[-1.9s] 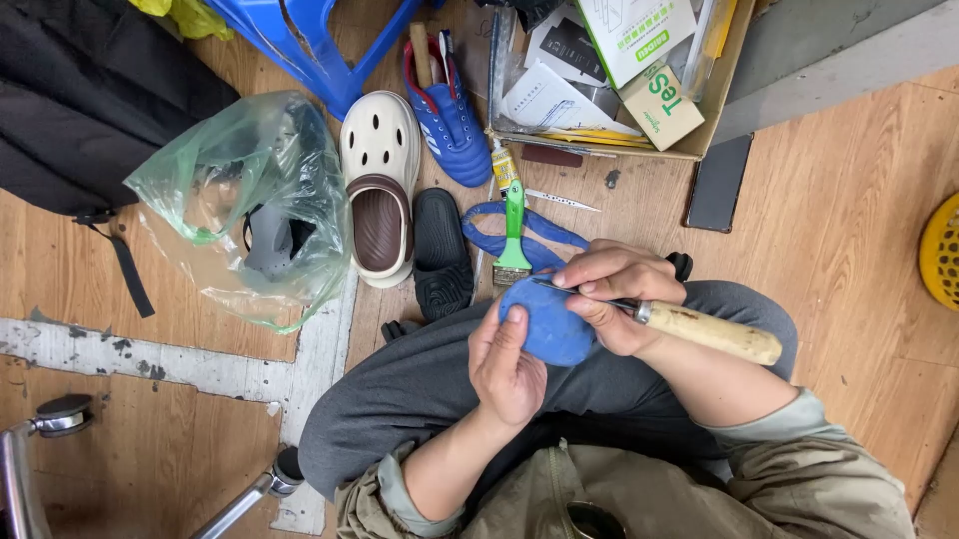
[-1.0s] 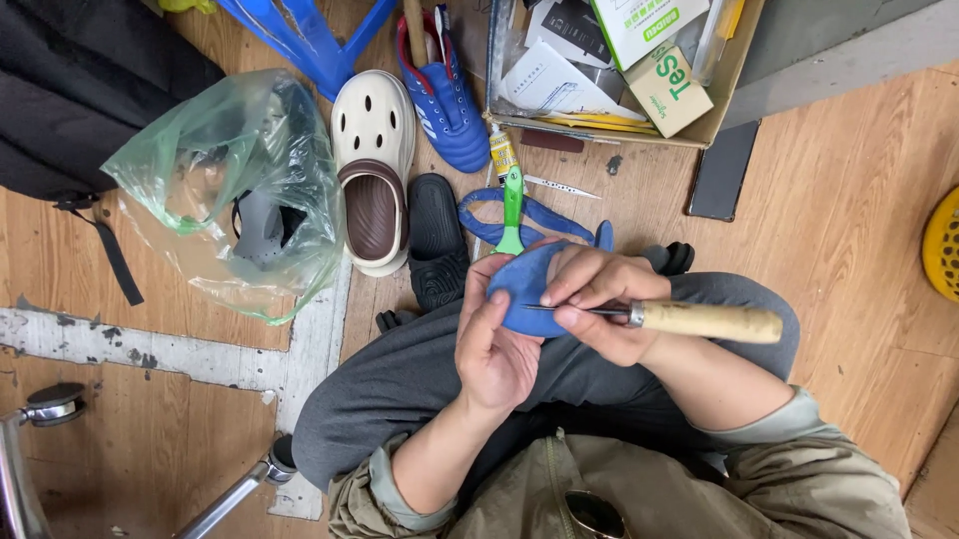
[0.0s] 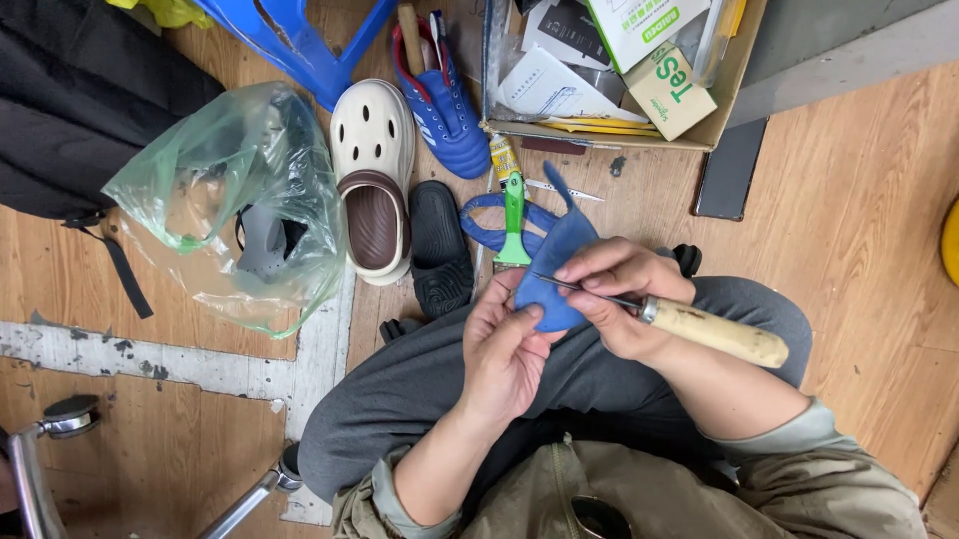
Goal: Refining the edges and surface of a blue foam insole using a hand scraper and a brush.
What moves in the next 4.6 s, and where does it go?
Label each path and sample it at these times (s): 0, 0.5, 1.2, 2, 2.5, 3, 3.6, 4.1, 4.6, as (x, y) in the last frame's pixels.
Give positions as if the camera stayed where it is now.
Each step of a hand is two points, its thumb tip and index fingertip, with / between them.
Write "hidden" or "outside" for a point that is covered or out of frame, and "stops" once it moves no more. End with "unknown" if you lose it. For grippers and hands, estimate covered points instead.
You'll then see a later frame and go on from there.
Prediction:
blue foam insole piece: (557, 265) (564, 250) stops
wooden-handled hand scraper: (668, 314) (649, 355) (644, 353) (651, 353) (648, 355) (652, 350) stops
right hand: (578, 294)/(596, 290) (552, 311)/(570, 325) (553, 298)/(570, 314) (563, 293)/(577, 311) (554, 309)/(571, 322) (558, 303)/(572, 314) (557, 298)/(571, 311) stops

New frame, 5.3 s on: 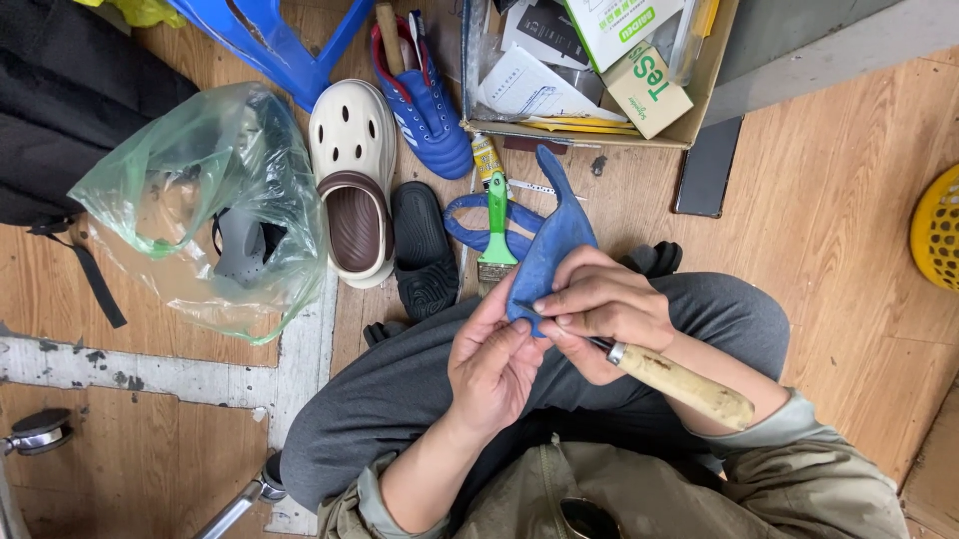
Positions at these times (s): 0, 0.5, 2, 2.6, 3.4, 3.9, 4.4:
blue foam insole piece: (551, 250) (551, 251) (551, 254) (550, 254) (550, 259) (568, 248) (572, 247)
wooden-handled hand scraper: (637, 361) (640, 353) (642, 359) (643, 363) (638, 374) (664, 376) (729, 321)
left hand: (526, 328)/(522, 264) (527, 328)/(524, 265) (526, 332)/(523, 267) (525, 335)/(522, 271) (526, 339)/(523, 276) (529, 333)/(533, 266) (536, 313)/(535, 240)
right hand: (544, 318)/(558, 331) (551, 303)/(562, 318) (547, 318)/(561, 329) (551, 314)/(566, 326) (546, 324)/(561, 339) (570, 328)/(592, 332) (612, 289)/(627, 290)

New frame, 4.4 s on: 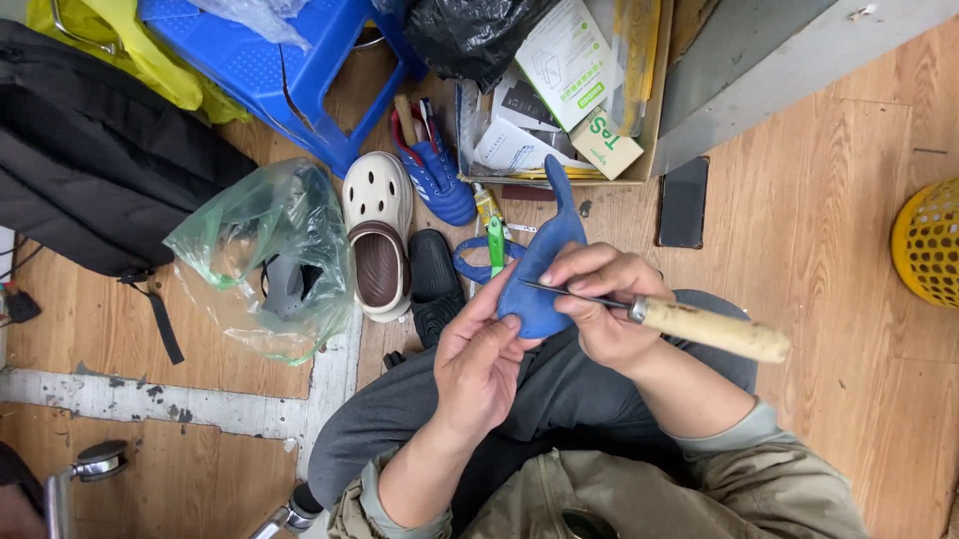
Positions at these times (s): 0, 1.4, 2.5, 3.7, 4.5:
blue foam insole piece: (542, 266) (536, 285) stops
wooden-handled hand scraper: (659, 314) (640, 326) (633, 331) (634, 319) (643, 303)
right hand: (561, 293)/(575, 294) (545, 321)/(556, 313) (543, 320)/(558, 312) (548, 316)/(559, 309) (561, 303)/(571, 296)

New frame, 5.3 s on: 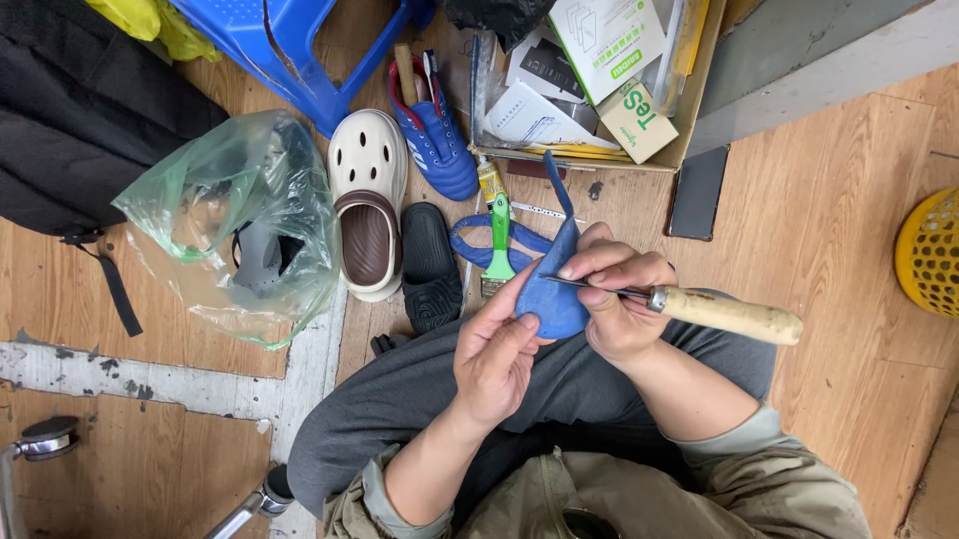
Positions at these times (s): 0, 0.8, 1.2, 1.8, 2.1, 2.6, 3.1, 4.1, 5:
wooden-handled hand scraper: (676, 302) (671, 318) (666, 324) (668, 312) (668, 308) (671, 307) stops
right hand: (586, 291)/(597, 285) (582, 304)/(591, 297) (574, 313)/(587, 305) (579, 300)/(589, 290) (576, 298)/(586, 291) (583, 293)/(592, 287) stops

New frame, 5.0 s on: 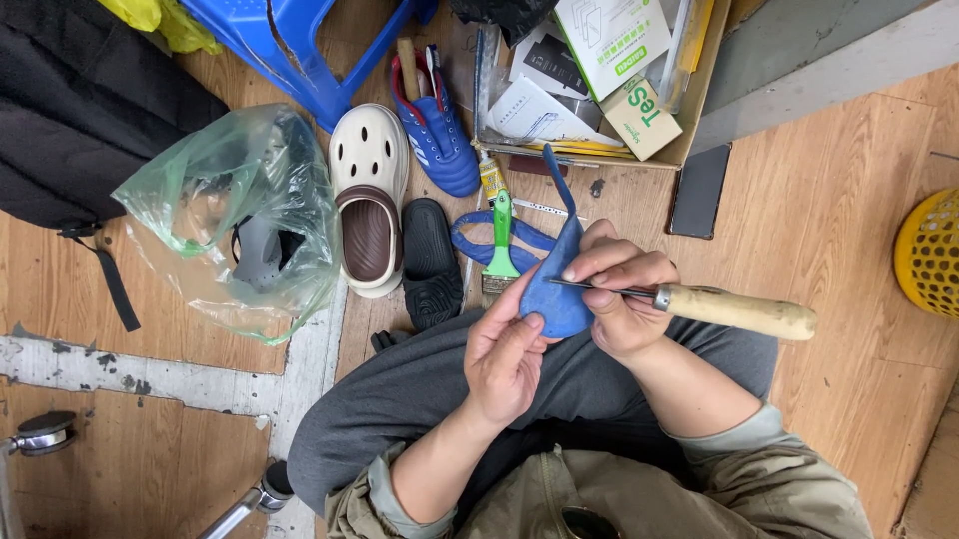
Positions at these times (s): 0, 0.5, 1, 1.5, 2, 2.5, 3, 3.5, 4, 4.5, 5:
wooden-handled hand scraper: (683, 301) (669, 309) (689, 300) (669, 306) (682, 292) (666, 316) (685, 291) (667, 314) (684, 290) (677, 309) (680, 303)
right hand: (594, 295)/(600, 285) (592, 285)/(598, 279) (602, 298)/(603, 288) (580, 308)/(585, 296) (593, 281)/(599, 279) (574, 311)/(580, 301) (600, 283)/(605, 277) (575, 310)/(580, 299) (600, 281)/(601, 279) (585, 304)/(591, 297) (594, 293)/(596, 287)

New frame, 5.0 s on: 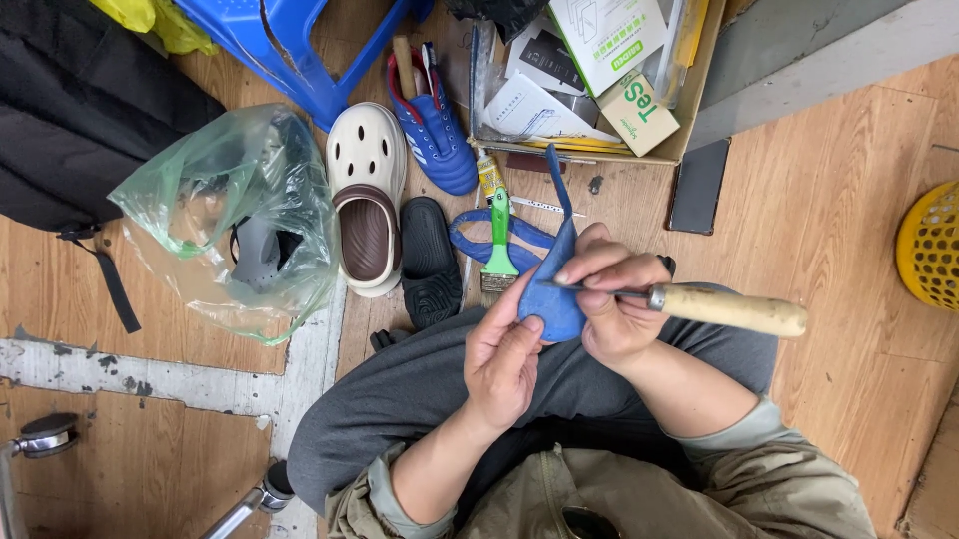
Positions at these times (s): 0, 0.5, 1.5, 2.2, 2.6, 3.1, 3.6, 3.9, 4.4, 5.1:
wooden-handled hand scraper: (676, 301) (679, 299) (677, 301) (671, 312) (667, 315) (676, 312) (665, 315) (667, 321) stops
right hand: (589, 292)/(591, 285) (592, 289)/(595, 282) (588, 292)/(594, 285) (581, 300)/(588, 293) (578, 309)/(583, 301) (591, 294)/(593, 288) (572, 311)/(578, 300) (576, 318)/(582, 307) stops

